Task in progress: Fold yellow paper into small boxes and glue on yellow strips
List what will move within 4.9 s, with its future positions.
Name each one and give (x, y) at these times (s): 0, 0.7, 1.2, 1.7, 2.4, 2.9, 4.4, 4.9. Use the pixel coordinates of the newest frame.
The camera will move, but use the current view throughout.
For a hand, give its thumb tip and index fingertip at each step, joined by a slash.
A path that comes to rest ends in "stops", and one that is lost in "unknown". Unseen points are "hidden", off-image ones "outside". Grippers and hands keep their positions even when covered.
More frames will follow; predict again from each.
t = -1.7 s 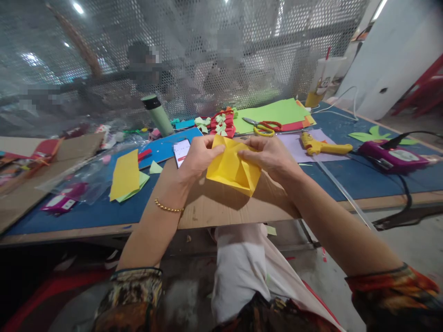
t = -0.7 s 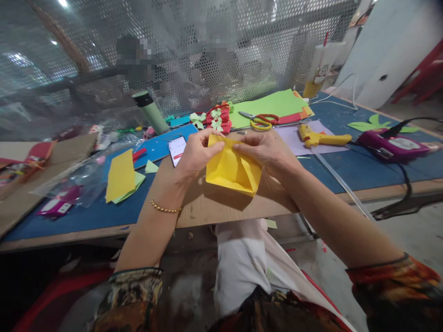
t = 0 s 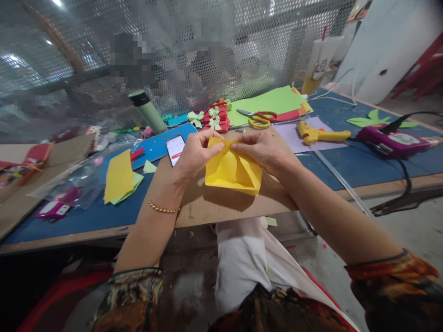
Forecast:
left hand: (224, 147)/(223, 146) (228, 148)/(226, 151) (227, 150)/(224, 151) (232, 142)/(225, 151) (232, 153)/(224, 151) (228, 152)/(224, 145) (236, 146)/(224, 148) (237, 147)/(224, 148)

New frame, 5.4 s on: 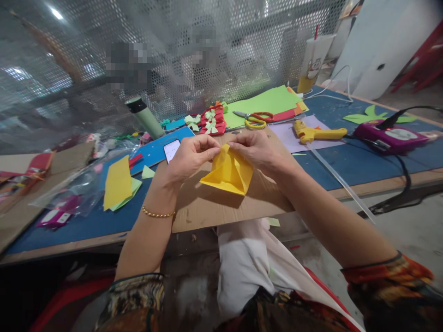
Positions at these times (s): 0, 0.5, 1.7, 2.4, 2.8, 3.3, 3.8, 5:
left hand: (227, 152)/(219, 152) (226, 151)/(218, 153) (223, 154)/(222, 146) (223, 152)/(222, 146) (223, 158)/(217, 149) (226, 156)/(221, 148) (218, 133)/(216, 145) (215, 152)/(215, 151)
right hand: (226, 146)/(232, 156) (225, 147)/(235, 158) (222, 150)/(228, 158) (220, 143)/(236, 155) (221, 143)/(236, 153) (218, 133)/(238, 152) (224, 151)/(225, 152) (217, 151)/(221, 154)

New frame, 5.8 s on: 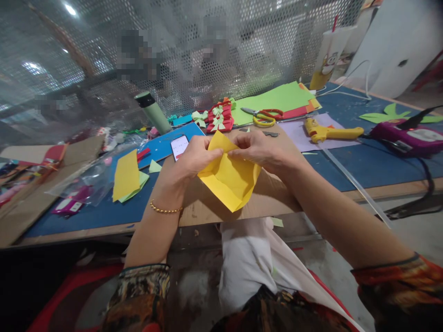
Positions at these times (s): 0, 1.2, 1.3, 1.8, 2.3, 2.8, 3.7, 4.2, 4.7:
yellow folded paper box: (229, 172) (231, 172) (231, 172) (232, 171) (234, 172) (234, 173) (236, 176) stops
left hand: (222, 153)/(224, 154) (225, 153)/(224, 151) (225, 154)/(224, 151) (227, 152)/(226, 151) (224, 151)/(226, 150) (224, 153)/(227, 151) (232, 152)/(228, 159) (225, 154)/(227, 157) unknown
right hand: (229, 156)/(231, 156) (227, 156)/(232, 155) (226, 156)/(233, 154) (223, 156)/(237, 152) (231, 151)/(237, 151) (229, 151)/(237, 149) (230, 154)/(233, 148) (232, 142)/(243, 151) (236, 151)/(243, 154)

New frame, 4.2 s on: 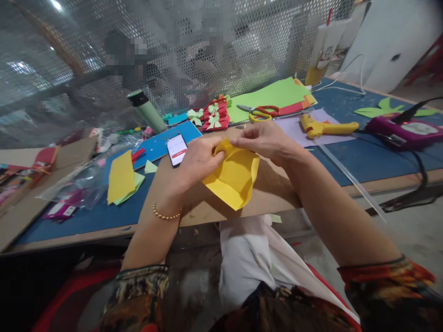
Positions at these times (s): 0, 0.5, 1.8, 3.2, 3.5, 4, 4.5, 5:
yellow folded paper box: (232, 174) (233, 176) (236, 177) (242, 176) (241, 178) (242, 179) (239, 179) (238, 175)
right hand: (228, 140)/(239, 149) (232, 149)/(239, 152) stops

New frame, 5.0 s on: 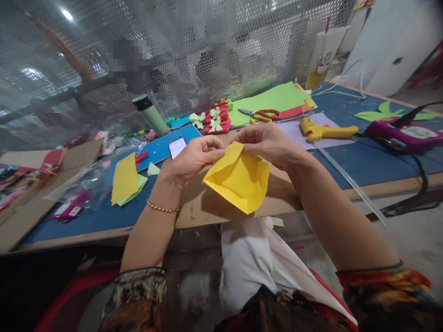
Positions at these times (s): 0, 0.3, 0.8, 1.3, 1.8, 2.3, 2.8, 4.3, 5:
left hand: (236, 157)/(223, 152) (229, 146)/(230, 146) (230, 159)/(227, 154) stops
right hand: (230, 153)/(232, 148) (230, 150)/(235, 151) (232, 153)/(236, 155) (229, 154)/(237, 158) (228, 156)/(235, 161) (228, 160)/(239, 162) (227, 160)/(236, 162) (227, 144)/(238, 149) (230, 154)/(238, 154)

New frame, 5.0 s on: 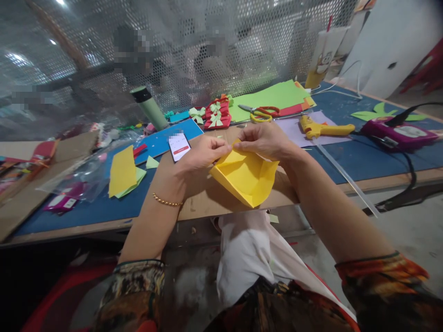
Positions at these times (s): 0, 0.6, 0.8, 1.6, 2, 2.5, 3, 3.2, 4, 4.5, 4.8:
yellow folded paper box: (244, 175) (245, 172) (245, 172) (242, 165) (238, 171) (238, 170) (233, 175) stops
left hand: (237, 151)/(222, 159) (230, 153)/(228, 157) (228, 153)/(232, 156) (225, 150)/(222, 151) (229, 154)/(228, 157) (231, 151)/(228, 153) (235, 156)/(228, 155) (235, 155)/(226, 155) (237, 152)/(225, 154) (233, 151)/(225, 151) (232, 150)/(227, 150)
right hand: (230, 148)/(239, 148) (238, 148)/(233, 143) (242, 147)/(234, 146) unknown

